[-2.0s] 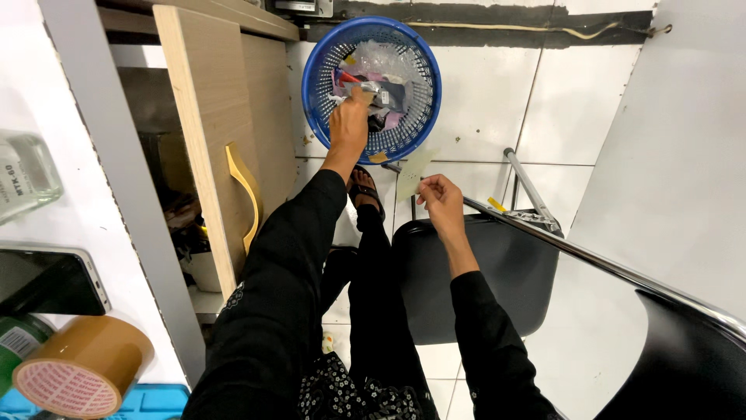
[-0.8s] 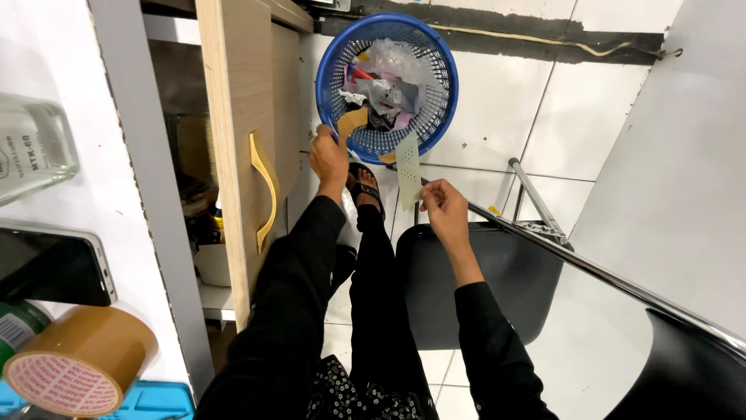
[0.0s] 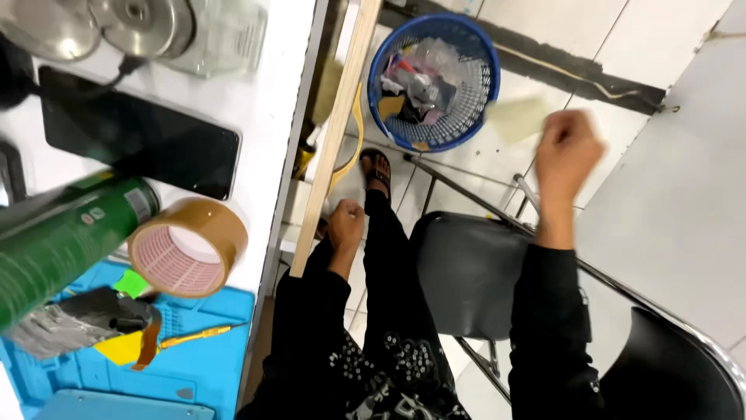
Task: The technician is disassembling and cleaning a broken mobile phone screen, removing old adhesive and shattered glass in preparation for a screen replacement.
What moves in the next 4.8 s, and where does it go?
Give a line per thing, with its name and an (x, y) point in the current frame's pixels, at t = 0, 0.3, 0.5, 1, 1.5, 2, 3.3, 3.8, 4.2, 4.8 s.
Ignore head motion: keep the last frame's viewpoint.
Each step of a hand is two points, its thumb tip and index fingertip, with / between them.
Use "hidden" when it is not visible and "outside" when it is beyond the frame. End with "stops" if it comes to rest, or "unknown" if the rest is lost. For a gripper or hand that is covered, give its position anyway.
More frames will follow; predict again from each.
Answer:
pale perforated silicone sheet: (518, 119) (453, 166) (484, 177) (441, 179) (381, 252) (250, 415) outside outside outside outside
left hand: (357, 214)/(355, 213) (336, 237)/(335, 238) (331, 239)/(330, 239) (326, 250)/(326, 260) (322, 346)/(323, 352) outside outside outside outside outside
right hand: (554, 131)/(548, 132) (492, 160)/(493, 155) (514, 165)/(512, 166) (454, 193)/(453, 192) (395, 248)/(395, 247) (278, 396)/(284, 387) outside outside outside outside

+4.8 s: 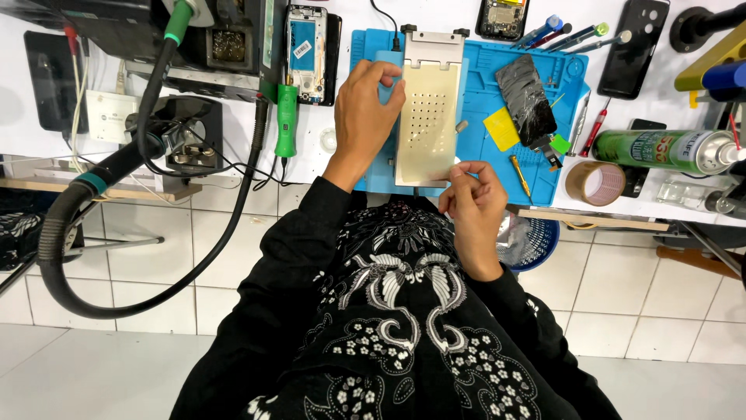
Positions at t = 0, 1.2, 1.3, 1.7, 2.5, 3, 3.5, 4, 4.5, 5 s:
cracked phone screen: (527, 100) (527, 100) (527, 100) (527, 100) (527, 100) (527, 100) (527, 100) (520, 98) (519, 101) (546, 108)
left hand: (399, 83)/(398, 78) (400, 84)/(398, 76) (400, 84)/(399, 75) (399, 84)/(399, 75) (400, 84)/(399, 73) (382, 78)/(382, 73) (413, 113)/(415, 114) (419, 136)/(427, 116) (445, 140)/(449, 119) (523, 174)/(521, 149)
right hand: (455, 167)/(453, 172) (448, 175)/(449, 182) (447, 175)/(449, 182) (447, 175)/(449, 182) (446, 175)/(449, 183) (439, 200)/(456, 191) (440, 197)/(456, 190) (516, 140)/(550, 108) (509, 139)/(554, 95) (532, 161)/(582, 119)

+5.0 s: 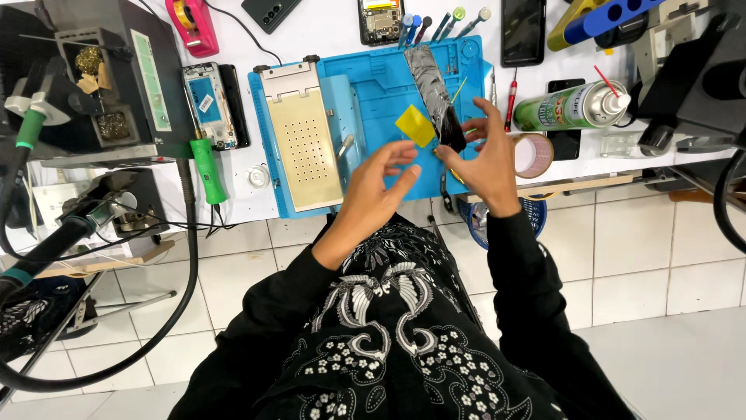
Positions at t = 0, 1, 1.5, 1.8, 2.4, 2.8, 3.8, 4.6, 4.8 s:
cracked phone screen: (435, 99) (526, 166) (614, 260) (604, 274) (601, 269) (597, 265) (580, 257) (583, 253) (587, 256)
left hand: (416, 170)/(414, 145) (481, 150)/(485, 147) (549, 205)/(555, 208) (559, 229)/(556, 229) (589, 267)/(579, 266) (588, 264)/(573, 259) (573, 252)/(558, 253) (584, 251)/(564, 252) (585, 250)/(564, 249)
right hand: (441, 151)/(479, 100) (496, 209)/(573, 186) (559, 279)/(632, 293) (554, 288)/(619, 303) (566, 282)/(603, 298) (571, 281)/(591, 291) (588, 268)/(587, 266) (581, 262)/(586, 260) (607, 266)/(598, 261)

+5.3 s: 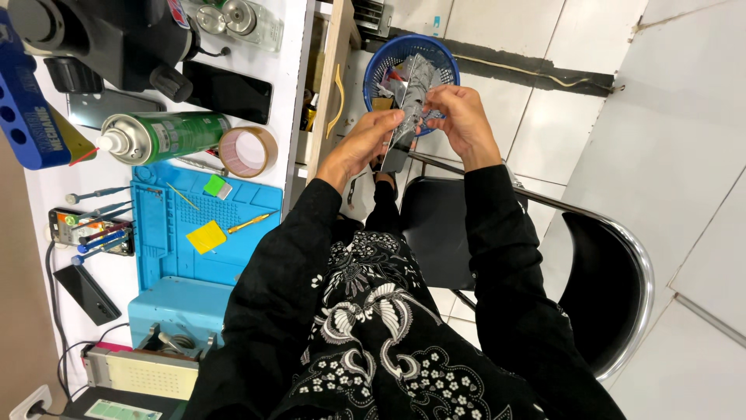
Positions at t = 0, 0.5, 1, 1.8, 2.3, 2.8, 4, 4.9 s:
left hand: (397, 116)/(404, 117) (390, 116)/(398, 118) (400, 105)/(402, 108) (402, 112)/(409, 110) (402, 105)/(410, 108) (403, 90)/(410, 98) (390, 95)/(408, 105) (388, 91)/(407, 99)

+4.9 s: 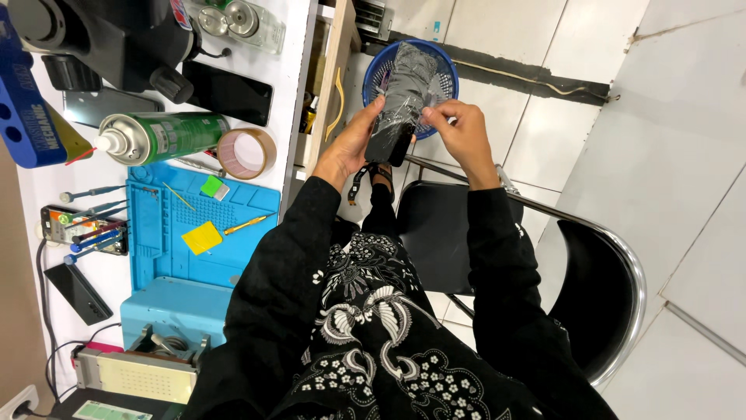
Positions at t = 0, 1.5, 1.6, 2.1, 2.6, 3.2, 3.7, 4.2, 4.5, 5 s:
cracked phone screen: (402, 104) (414, 103) (419, 103) (436, 103) (441, 106) (461, 97) (457, 100) (459, 99) (454, 102) (444, 101)
left hand: (387, 94)/(406, 103) (394, 85)/(411, 99) (398, 83)/(412, 105) (417, 96)/(413, 101) (413, 96)/(409, 108) (408, 102)/(400, 105) (423, 109)/(419, 112) (426, 100)/(425, 88) (446, 117)/(426, 95) (433, 105)/(426, 98)
right hand: (422, 110)/(422, 115) (436, 111)/(431, 114) (440, 111)/(434, 115) (455, 114)/(452, 123) (459, 116)/(455, 125) (481, 109)/(476, 114) (476, 110)/(471, 115) (477, 109)/(472, 117) (468, 109)/(463, 116) (465, 99)/(444, 88)

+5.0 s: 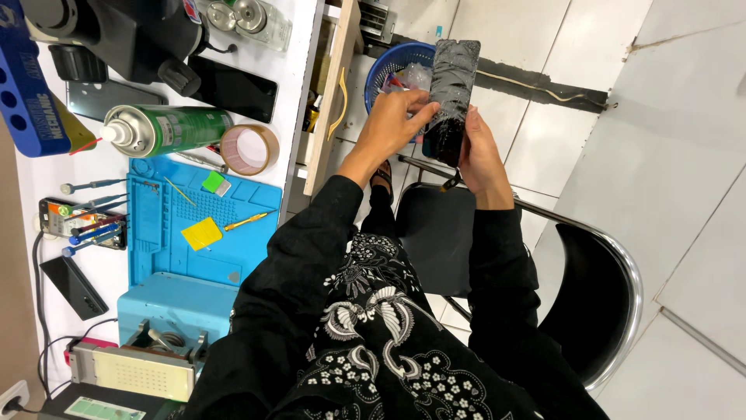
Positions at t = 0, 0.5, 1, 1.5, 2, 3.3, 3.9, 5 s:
cracked phone screen: (450, 103) (448, 108) (447, 109) (449, 113) (450, 113) (466, 118) (465, 124) (485, 121)
left hand: (438, 107)/(431, 100) (441, 109)/(435, 107) (442, 114)/(430, 106) (438, 111)/(436, 110) (432, 108)/(435, 104) (425, 101)/(421, 109) (436, 96)/(438, 99) (420, 121)/(413, 124)
right hand: (471, 101)/(450, 90) (465, 110)/(435, 114) (462, 110)/(435, 122) (463, 114)/(437, 125) (466, 114)/(437, 126) (490, 116)/(448, 122) (494, 122)/(446, 133) (520, 123)/(448, 131)

